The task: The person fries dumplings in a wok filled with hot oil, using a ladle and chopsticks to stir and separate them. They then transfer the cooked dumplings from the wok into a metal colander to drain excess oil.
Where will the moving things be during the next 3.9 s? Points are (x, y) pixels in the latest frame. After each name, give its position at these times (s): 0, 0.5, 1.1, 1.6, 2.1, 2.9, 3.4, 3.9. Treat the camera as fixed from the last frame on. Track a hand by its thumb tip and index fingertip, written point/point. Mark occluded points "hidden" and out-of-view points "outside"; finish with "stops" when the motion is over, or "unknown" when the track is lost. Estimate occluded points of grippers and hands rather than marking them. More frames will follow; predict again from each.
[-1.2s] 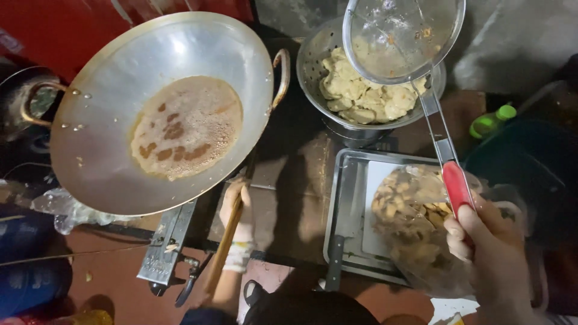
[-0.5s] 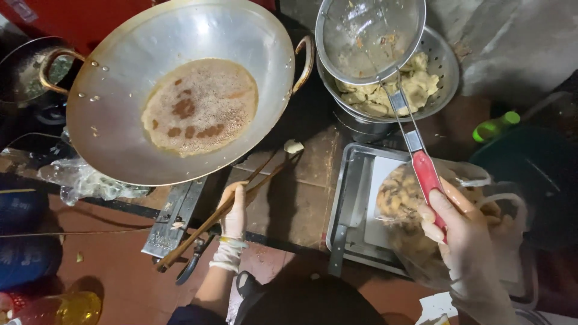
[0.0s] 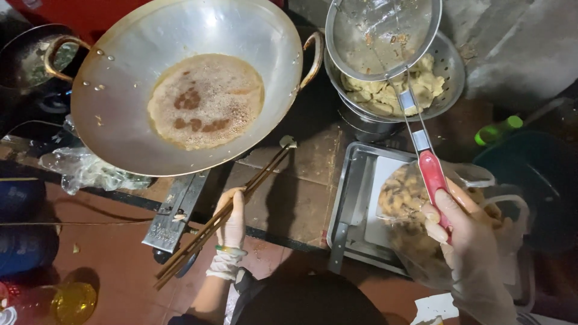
mesh strainer with red handle: (404, 88) (414, 74) (425, 79) (295, 70) (235, 91) (380, 102) (451, 88) (409, 84)
pair of long wooden chopsticks: (224, 213) (211, 223) (63, 197) (24, 172) outside (61, 105) (236, 146) (312, 206)
small pale dumpling scrap: (288, 142) (310, 132) (213, 114) (122, 98) hidden hidden hidden hidden
left hand: (239, 193)/(245, 190) (226, 199)/(235, 195) (82, 170)/(95, 167) (72, 135)/(84, 135) outside/(8, 118) (60, 101)/(69, 103) (291, 102)/(298, 94) (332, 198)/(327, 200)
right hand: (439, 191)/(430, 172) (445, 179)/(438, 160) (438, 189)/(427, 195) (332, 190)/(331, 194) (272, 197)/(277, 177) (390, 214)/(390, 192) (499, 155)/(489, 165) (486, 116)/(488, 115)

